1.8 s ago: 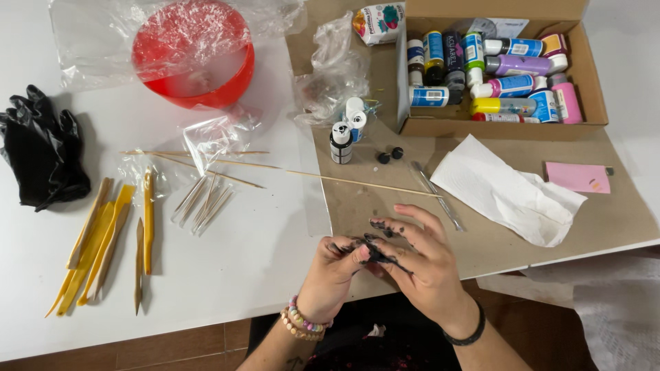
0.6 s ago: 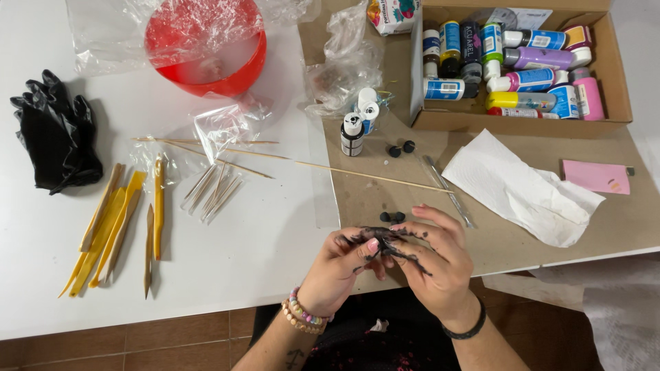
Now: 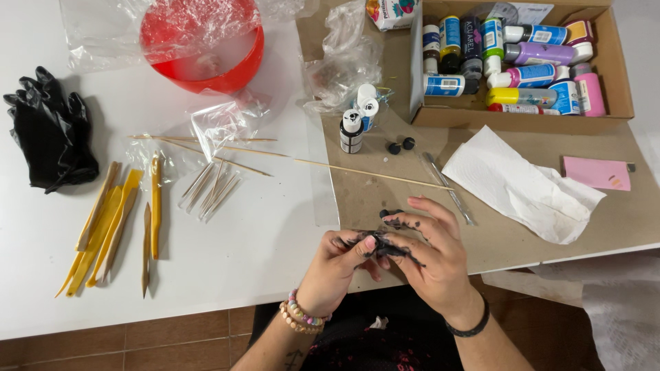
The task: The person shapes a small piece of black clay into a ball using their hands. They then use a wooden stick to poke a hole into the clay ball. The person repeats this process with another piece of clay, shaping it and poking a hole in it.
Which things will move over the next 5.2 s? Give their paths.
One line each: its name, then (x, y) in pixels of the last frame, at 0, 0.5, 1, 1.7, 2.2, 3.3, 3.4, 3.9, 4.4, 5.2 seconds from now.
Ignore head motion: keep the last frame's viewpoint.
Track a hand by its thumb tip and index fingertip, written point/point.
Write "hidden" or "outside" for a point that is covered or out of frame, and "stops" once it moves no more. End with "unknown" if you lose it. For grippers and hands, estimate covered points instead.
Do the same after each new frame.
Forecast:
left hand: (376, 239)/(389, 252) (379, 250)/(386, 254) (379, 254)/(377, 246) (374, 244)/(383, 257) (373, 251)/(377, 252) (379, 249)/(386, 254) (381, 261)/(380, 253) (378, 254)/(387, 259) (382, 255)/(382, 255) (389, 250)/(376, 266)
right hand: (386, 247)/(385, 236) (383, 256)/(380, 241) (390, 248)/(379, 243) (383, 254)/(381, 246) (380, 256)/(375, 243) (387, 247)/(385, 245) (381, 254)/(378, 249) (386, 252)/(387, 252) (387, 252)/(378, 247) (394, 243)/(390, 235)

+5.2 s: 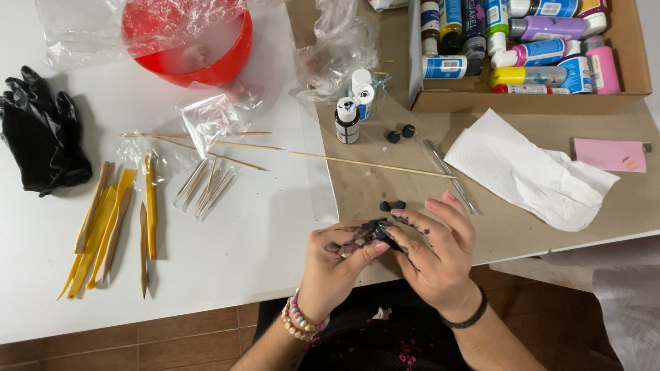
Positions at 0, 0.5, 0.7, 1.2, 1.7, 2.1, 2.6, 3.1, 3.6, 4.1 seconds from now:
small piece of black clay: (383, 235) (386, 238) (384, 242) (384, 247) (381, 247) (381, 248) (379, 253) (380, 253) (377, 252) (381, 245)
left hand: (387, 244)/(375, 260) (382, 241)/(386, 231) (383, 246)/(385, 234) (381, 253)/(391, 245) (378, 243)/(384, 244) (380, 252)/(385, 246) (381, 259)/(372, 241) (378, 253)/(370, 255) (379, 253)/(382, 247) (378, 243)/(391, 246)
right hand: (392, 236)/(388, 228) (387, 236)/(385, 227) (383, 240)/(384, 234) (390, 237)/(386, 239) (386, 245)/(386, 241) (382, 242)/(385, 247) (381, 249)/(378, 244) (386, 252)/(378, 242) (388, 249)/(379, 246) (390, 247)/(389, 242)

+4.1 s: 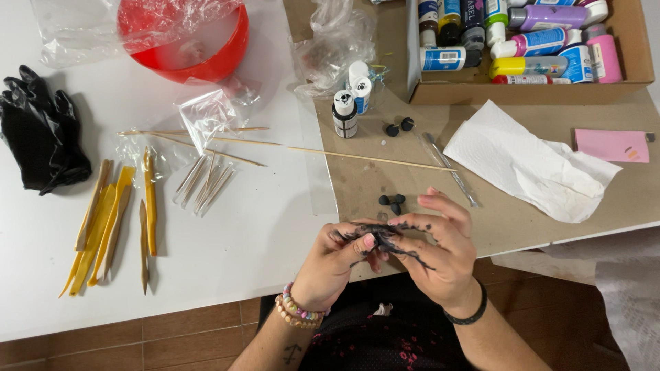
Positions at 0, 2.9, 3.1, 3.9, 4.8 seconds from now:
left hand: (376, 238)/(390, 241) (333, 194)/(312, 164) (303, 253)/(310, 171) (305, 215)/(352, 183) (306, 196)/(376, 167)
right hand: (389, 242)/(387, 236) (411, 188)/(429, 172) (411, 156)/(418, 154) (331, 309)/(310, 216) (314, 299)/(303, 185)

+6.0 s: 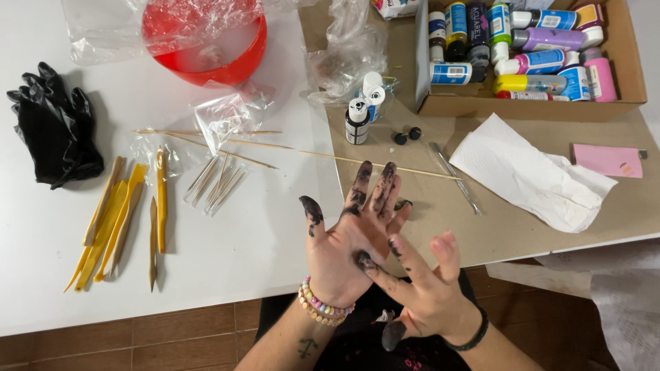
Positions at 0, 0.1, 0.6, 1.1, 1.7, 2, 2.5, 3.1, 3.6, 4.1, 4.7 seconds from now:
small piece of black clay: (361, 259) (360, 260) (354, 265) (357, 261) (359, 258) (362, 251) (360, 253) (376, 251) (423, 221) (430, 224) (377, 260)
left hand: (312, 205)/(372, 163) (313, 202)/(377, 165) (308, 210)/(370, 167) (307, 209)/(369, 165) (311, 204)/(371, 165) (310, 200)/(377, 166) (305, 204)/(367, 164) (308, 210)/(366, 169) (267, 251)/(295, 198) (347, 239)/(348, 241) (318, 200)/(388, 173)
right hand: (388, 347)/(365, 264) (383, 339)/(365, 258) (378, 345)/(360, 269) (383, 342)/(365, 264) (382, 343)/(367, 264) (411, 315)/(379, 235) (386, 333)/(368, 262) (376, 264)/(383, 242) (422, 231)/(422, 219) (420, 227)/(439, 218) (378, 266)/(387, 252)

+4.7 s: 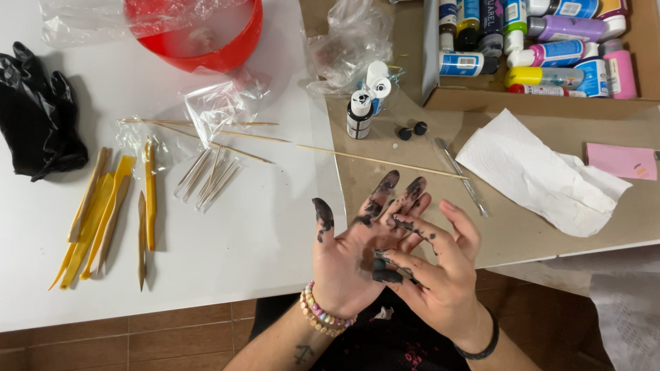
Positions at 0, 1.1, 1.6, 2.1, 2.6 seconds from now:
small piece of black clay: (378, 265) (356, 259) stops
left hand: (318, 201)/(394, 173) (304, 206)/(372, 170) (301, 211)/(368, 171) (295, 217)/(362, 172) (294, 219)/(361, 172)
right hand: (380, 271)/(389, 257) (368, 340)/(386, 284) (360, 335)/(362, 273) (353, 329)/(357, 268) (359, 326)/(359, 269)

